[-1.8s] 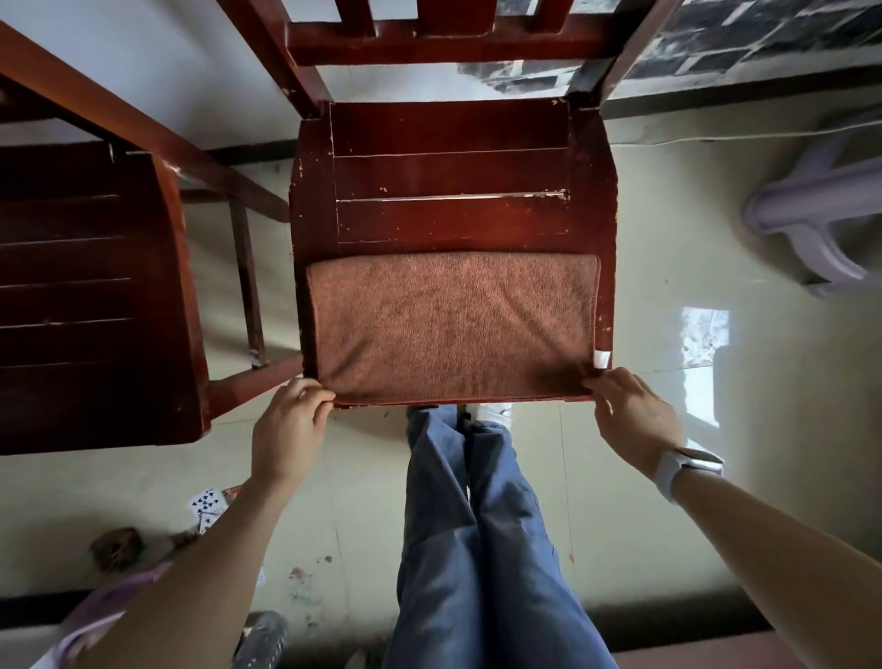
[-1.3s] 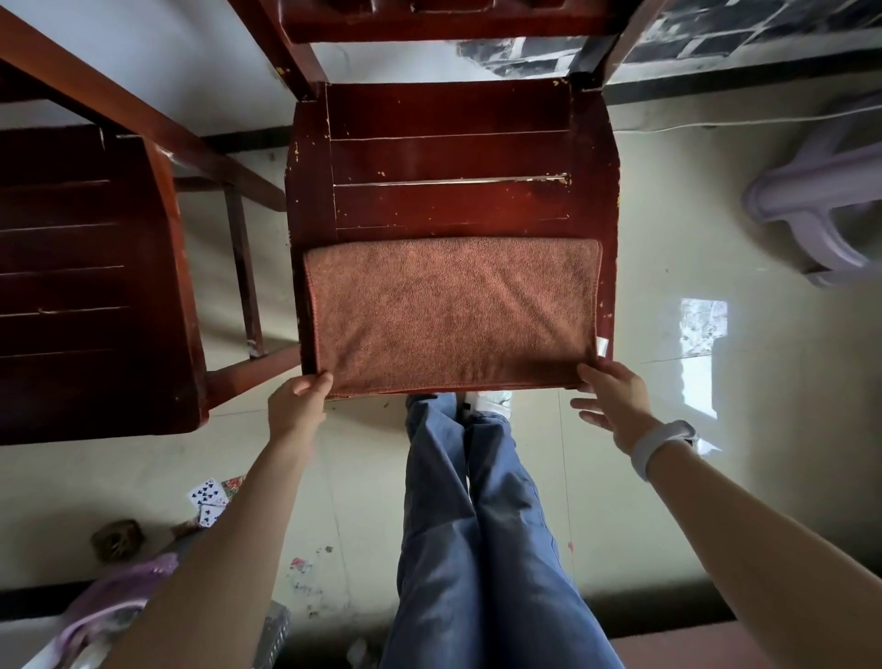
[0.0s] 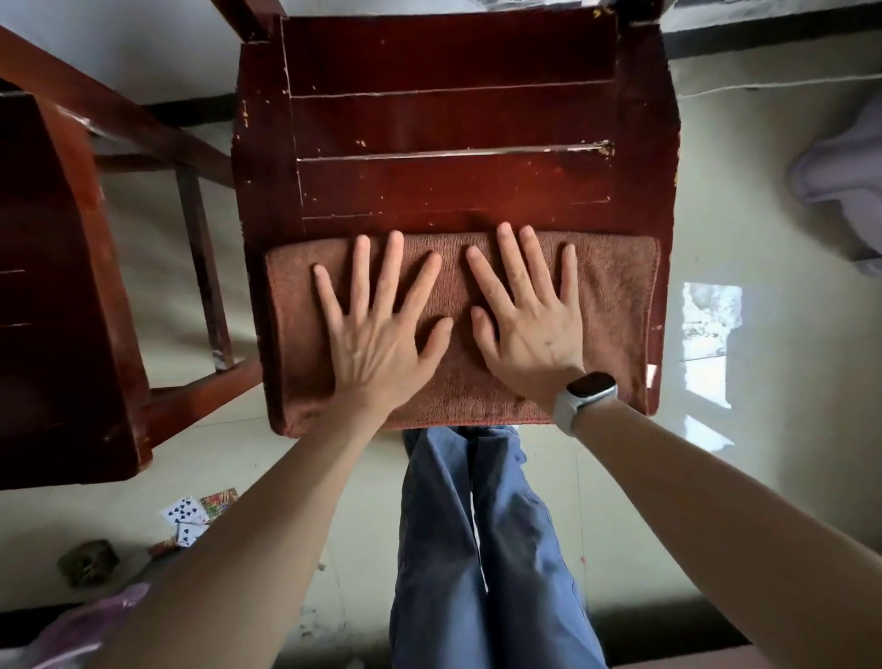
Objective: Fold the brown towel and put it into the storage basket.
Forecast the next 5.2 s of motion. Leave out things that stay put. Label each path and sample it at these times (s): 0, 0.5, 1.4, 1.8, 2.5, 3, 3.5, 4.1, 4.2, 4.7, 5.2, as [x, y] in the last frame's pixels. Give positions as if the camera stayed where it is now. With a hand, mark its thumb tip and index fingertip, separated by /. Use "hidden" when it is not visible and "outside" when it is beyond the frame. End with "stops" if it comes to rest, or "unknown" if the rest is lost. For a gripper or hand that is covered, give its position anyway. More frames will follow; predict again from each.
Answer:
brown towel: [462, 331] [473, 329] [456, 331] [393, 342] [331, 349] [344, 348] [376, 331] [371, 342] [373, 340] [388, 341] outside
left hand: [441, 319]/[427, 254] [396, 346]/[350, 282] [444, 429]/[433, 367] [333, 362]/[363, 352] [270, 398]/[285, 393] [276, 395]/[276, 403] [310, 378]/[281, 329] [284, 323]/[272, 319] [292, 321]/[285, 322] [302, 309]/[289, 300] outside
right hand: [477, 307]/[475, 250] [624, 312]/[650, 249] [618, 345]/[624, 350] [444, 352]/[451, 319] [317, 238]/[320, 219] [370, 326]/[339, 289] [387, 410]/[351, 350] [464, 313]/[473, 294] [449, 324]/[465, 313] [467, 335]/[472, 316] outside

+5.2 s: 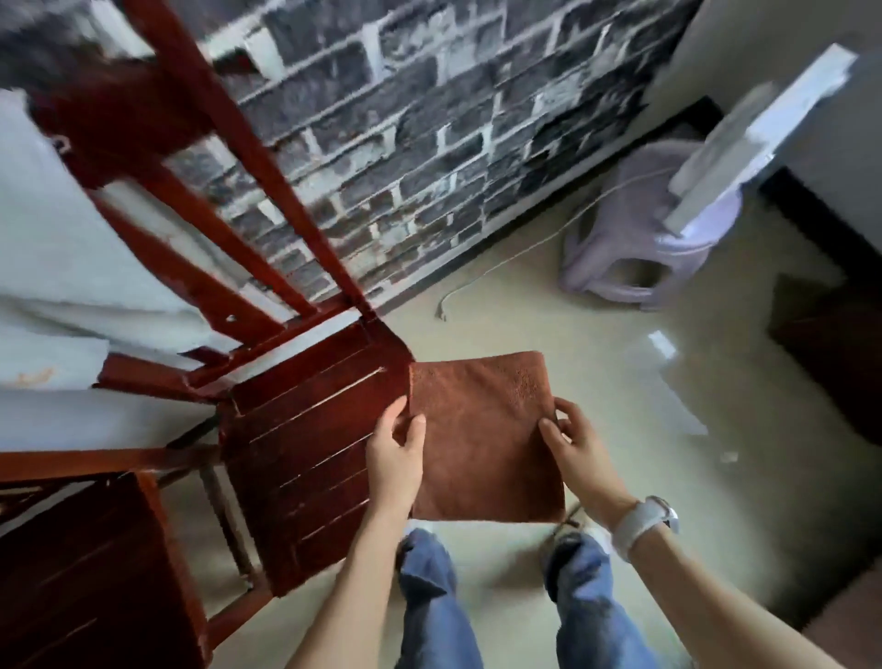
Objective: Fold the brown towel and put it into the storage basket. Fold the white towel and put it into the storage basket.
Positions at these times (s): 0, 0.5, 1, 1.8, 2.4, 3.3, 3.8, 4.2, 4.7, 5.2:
brown towel: [484, 437] outside outside outside outside outside hidden hidden hidden hidden
white towel: [62, 269] [62, 269] [62, 269] [62, 269] [62, 269] [62, 269] [62, 269] [62, 269] [62, 269] [41, 280]
left hand: [419, 418]/[406, 397] outside outside outside outside outside outside/[875, 642] [307, 549]/[260, 497] outside outside
right hand: [538, 420]/[535, 402] outside outside outside outside outside outside [499, 353]/[470, 373] [48, 114]/[52, 146] [81, 143]/[116, 175]

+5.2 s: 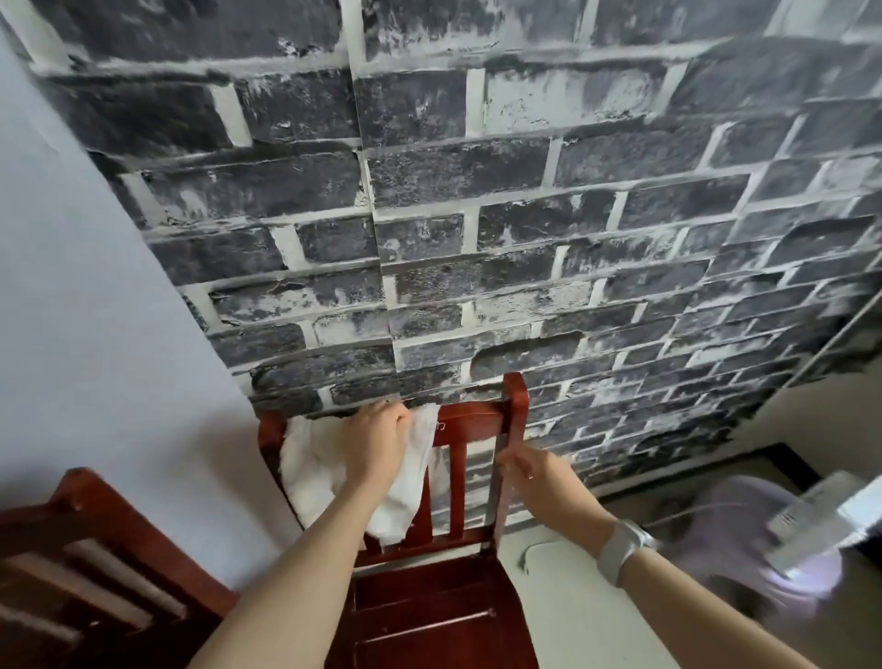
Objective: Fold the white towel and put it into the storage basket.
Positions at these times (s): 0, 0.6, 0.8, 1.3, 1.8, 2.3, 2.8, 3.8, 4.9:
white towel: [356, 469] [450, 437] [486, 444] [553, 480] [565, 386] [488, 414] [472, 467] outside [435, 651]
left hand: [403, 420]/[407, 424] [382, 288]/[395, 298] [423, 257]/[422, 210] [610, 272]/[579, 306] [589, 206]/[584, 214] [373, 267]/[370, 285] [354, 359]/[350, 330] outside outside
right hand: [509, 459]/[503, 468] [455, 375]/[490, 392] [541, 262]/[566, 295] [636, 356]/[626, 368] [607, 392]/[604, 391] [653, 348]/[637, 330] [653, 386]/[625, 371] [625, 661]/[614, 651] outside

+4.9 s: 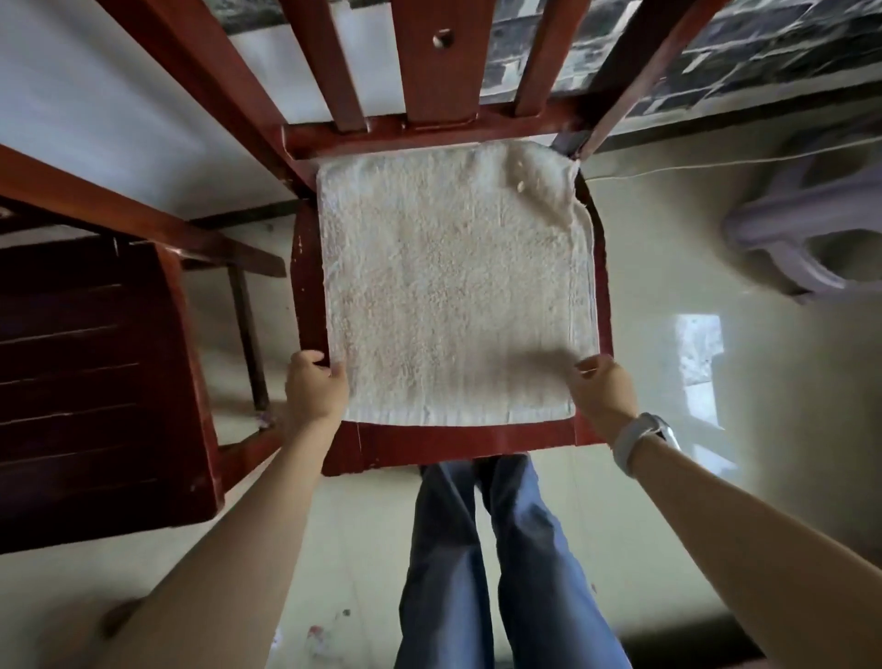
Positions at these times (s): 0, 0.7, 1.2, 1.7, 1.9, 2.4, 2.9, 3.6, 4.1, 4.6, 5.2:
white towel: [455, 287] [467, 278] [468, 275] [467, 276] [469, 275] [481, 302] [516, 353] [609, 558] [502, 430] [464, 316] [469, 339]
left hand: [338, 358]/[319, 354] [345, 308]/[349, 298] [364, 374]/[358, 377] [378, 379]/[373, 380] [359, 380]/[354, 381] [342, 405]/[341, 403] [283, 424]/[283, 387] [292, 627]/[303, 620] [291, 355]/[295, 343] [291, 225]/[288, 219] [342, 423]/[352, 418]
right hand: [569, 366]/[575, 368] [616, 288]/[612, 285] [597, 370]/[593, 386] [574, 372]/[570, 383] [601, 367]/[592, 379] [663, 372]/[660, 362] [772, 362]/[778, 359] outside [708, 283]/[709, 281] [623, 174]/[620, 176] [619, 354]/[614, 350]

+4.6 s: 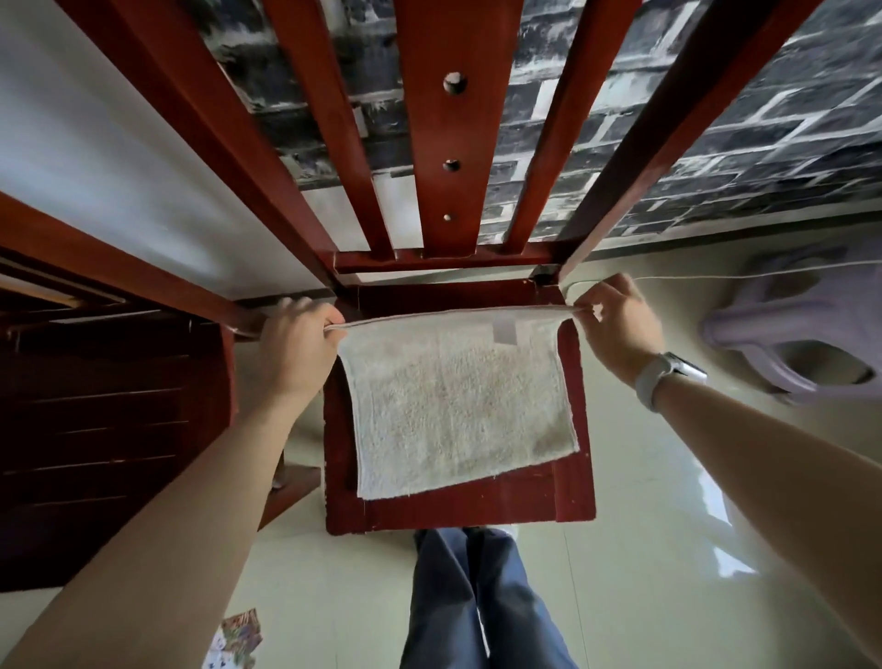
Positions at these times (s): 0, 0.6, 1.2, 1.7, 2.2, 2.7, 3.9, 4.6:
white towel: [458, 400] [463, 418] [465, 423] [464, 423] [464, 426] [463, 425] [407, 442] [389, 446]
left hand: [334, 325]/[331, 320] [351, 484]/[361, 480] [359, 500]/[373, 502] [381, 521]/[378, 521] [434, 419]/[423, 385] [403, 429]/[379, 391] [385, 456]/[385, 454] [355, 478]/[343, 465]
right hand: [579, 301]/[579, 301] [588, 439]/[584, 434] [586, 447]/[586, 447] [592, 464]/[578, 457] [449, 407]/[451, 376] [564, 392]/[564, 369] [406, 388]/[397, 373] [394, 394]/[376, 379]

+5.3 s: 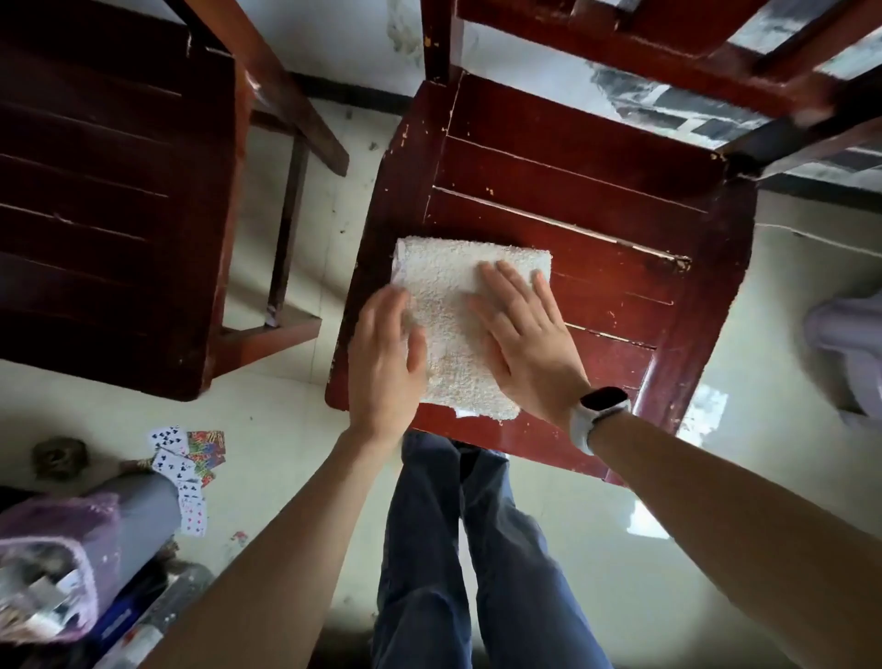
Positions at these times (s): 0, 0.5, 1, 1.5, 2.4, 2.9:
white towel: [466, 326] [462, 327] [531, 374] outside outside outside
left hand: [418, 320]/[401, 286] [416, 297]/[403, 296] [465, 314]/[452, 278] outside outside outside
right hand: [483, 327]/[475, 290] [519, 320]/[535, 303] [624, 366]/[618, 348] outside outside outside

